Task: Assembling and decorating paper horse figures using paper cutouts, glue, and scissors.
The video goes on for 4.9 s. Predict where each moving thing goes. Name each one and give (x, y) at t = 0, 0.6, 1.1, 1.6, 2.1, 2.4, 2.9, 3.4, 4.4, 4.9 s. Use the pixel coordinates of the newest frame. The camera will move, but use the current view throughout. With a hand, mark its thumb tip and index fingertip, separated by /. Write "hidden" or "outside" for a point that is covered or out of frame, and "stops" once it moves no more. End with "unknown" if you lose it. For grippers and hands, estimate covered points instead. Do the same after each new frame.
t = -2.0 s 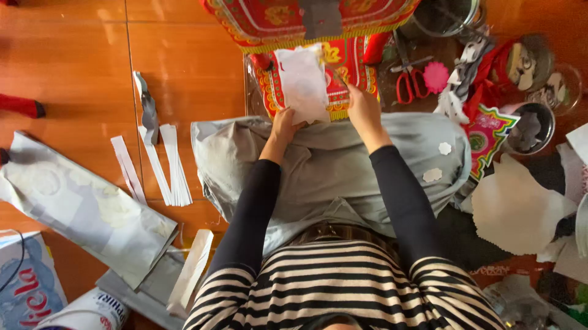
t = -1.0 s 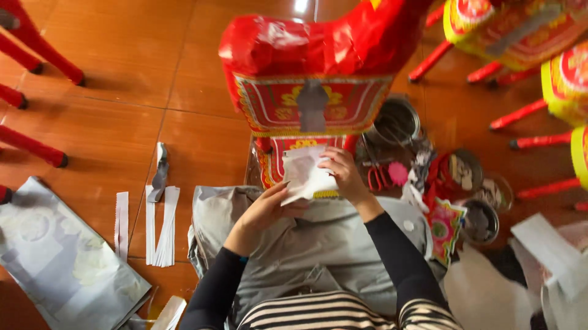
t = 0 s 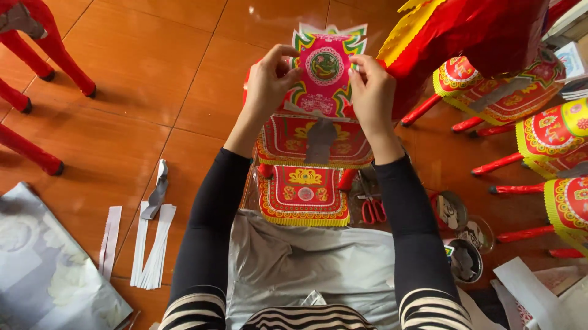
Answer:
pink ornate paper saddle cutout: (324, 72) (316, 82) (316, 84) (317, 94) (318, 94) (315, 90) (310, 89) (310, 89) (307, 88) (300, 106)
left hand: (302, 71)/(296, 56) (299, 73)/(298, 64) (311, 106)/(301, 67) (315, 116)/(301, 65) (316, 118)/(300, 65) (314, 115)/(301, 63) (312, 119)/(296, 63) (300, 119)/(295, 64) (289, 117)/(291, 61) (100, 189)/(74, 171)
right hand: (350, 70)/(353, 61) (340, 70)/(338, 63) (342, 69)/(340, 63) (294, 49)/(295, 60) (302, 44)/(308, 52) (338, 92)/(342, 74) (326, 116)/(332, 80) (332, 121)/(341, 84) (345, 121)/(338, 110) (272, 257)/(272, 256)

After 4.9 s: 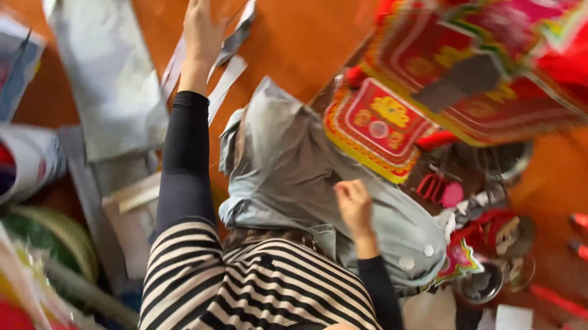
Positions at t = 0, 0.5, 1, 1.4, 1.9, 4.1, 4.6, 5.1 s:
bunch of long white paper strips: (225, 84) (225, 84) (225, 84) (195, 91) (215, 58) hidden hidden hidden
left hand: (225, 19)/outside (194, 70)/(190, 69) (222, 38)/(212, 29) (227, 65)/(218, 59) (226, 55)/(217, 44) unknown
right hand: (338, 187)/(339, 186) (248, 207)/(250, 211) (253, 201)/(255, 203) (252, 200)/(254, 202) (257, 192)/(258, 195) (305, 187)/(302, 191) (304, 190)/(301, 194) (314, 204)/(306, 204)

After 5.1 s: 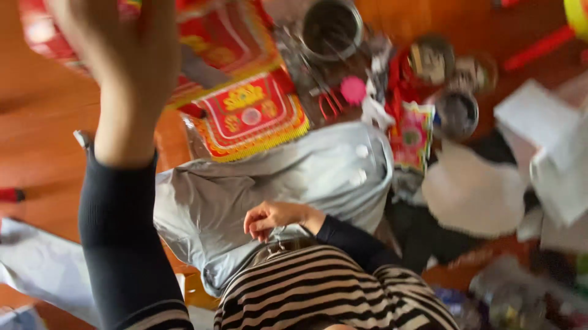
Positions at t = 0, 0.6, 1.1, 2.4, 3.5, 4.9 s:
small scalloped silver paper cutout: hidden hidden (449, 131) (442, 115) (257, 168) (248, 165)
right hand: (252, 229)/(250, 233) (413, 154)/(408, 153) (430, 132)/(434, 129) (447, 111)/(454, 106) (268, 162)/(268, 158) (258, 159)/(256, 158)

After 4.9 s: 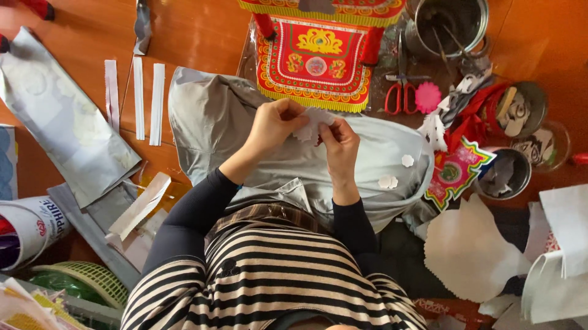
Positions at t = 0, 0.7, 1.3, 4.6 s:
small scalloped silver paper cutout: (310, 125) (297, 99) (353, 143) hidden
small scalloped silver paper cutout: (321, 122) (429, 133) hidden hidden
left hand: (306, 118)/(301, 113) (296, 99)/(295, 99) (333, 138)/(332, 135) unknown
right hand: (322, 124)/(320, 122) (439, 136)/(440, 139) (368, 150)/(374, 134) unknown

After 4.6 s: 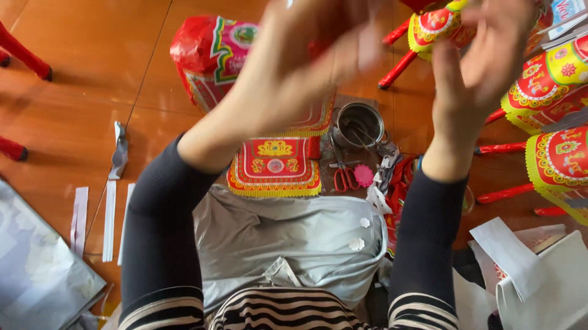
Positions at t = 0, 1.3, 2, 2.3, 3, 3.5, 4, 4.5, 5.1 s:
red paper horse figure: (253, 73) (253, 73) (279, 88) (272, 82) (275, 86) (283, 87) (256, 87) (211, 75) (251, 61)
left hand: (371, 118)/(377, 91) outside outside outside/(287, 314) outside (293, 320)/(312, 310) (271, 329)/(255, 290) (270, 188)/(258, 167) (238, 154)/(237, 141)
right hand: (434, 67)/(465, 38) (322, 131)/(320, 130) (317, 149)/(328, 128) (314, 151)/(322, 129) (309, 148)/(319, 128) (311, 146)/(315, 137) (292, 159)/(299, 145) (266, 167)/(266, 157) (291, 134)/(294, 127)

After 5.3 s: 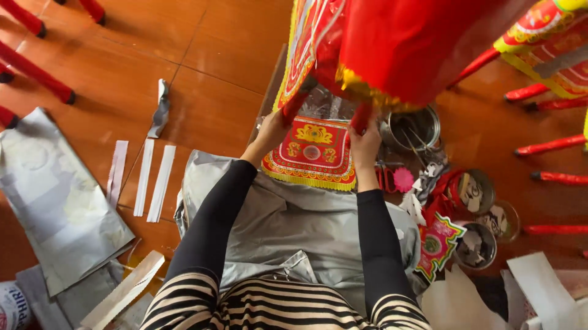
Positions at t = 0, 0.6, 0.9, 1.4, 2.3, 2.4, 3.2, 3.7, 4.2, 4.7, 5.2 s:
red paper horse figure: (335, 46) (364, 46) (366, 51) (372, 65) stops
large scalloped paper sheet: (459, 303) (459, 303) (459, 303) (459, 303) (459, 303) outside outside outside (345, 175) (321, 168) (319, 163)
thin glue brush: (418, 139) (418, 139) (418, 139) (418, 139) (418, 139) (418, 139) (418, 139) (418, 139) (418, 139) (412, 160) (389, 155)
left hand: (291, 125)/(289, 112) (302, 116)/(298, 103) (301, 115)/(298, 101) (300, 173)/(300, 152) (307, 263)/(318, 256) (308, 266)/(318, 260) (295, 246)/(300, 245) (291, 163)/(296, 163) (283, 166)/(293, 162) (277, 171)/(280, 163) (271, 174)/(272, 152)
right hand: (348, 125)/(359, 115) (356, 123)/(366, 115) (360, 120)/(373, 109) (384, 190)/(396, 179) (420, 309)/(434, 313) (418, 308)/(432, 313) (420, 311)/(425, 319) (468, 296)/(469, 295) (279, 179)/(284, 174) (411, 170)/(413, 165) (384, 181)/(385, 173)

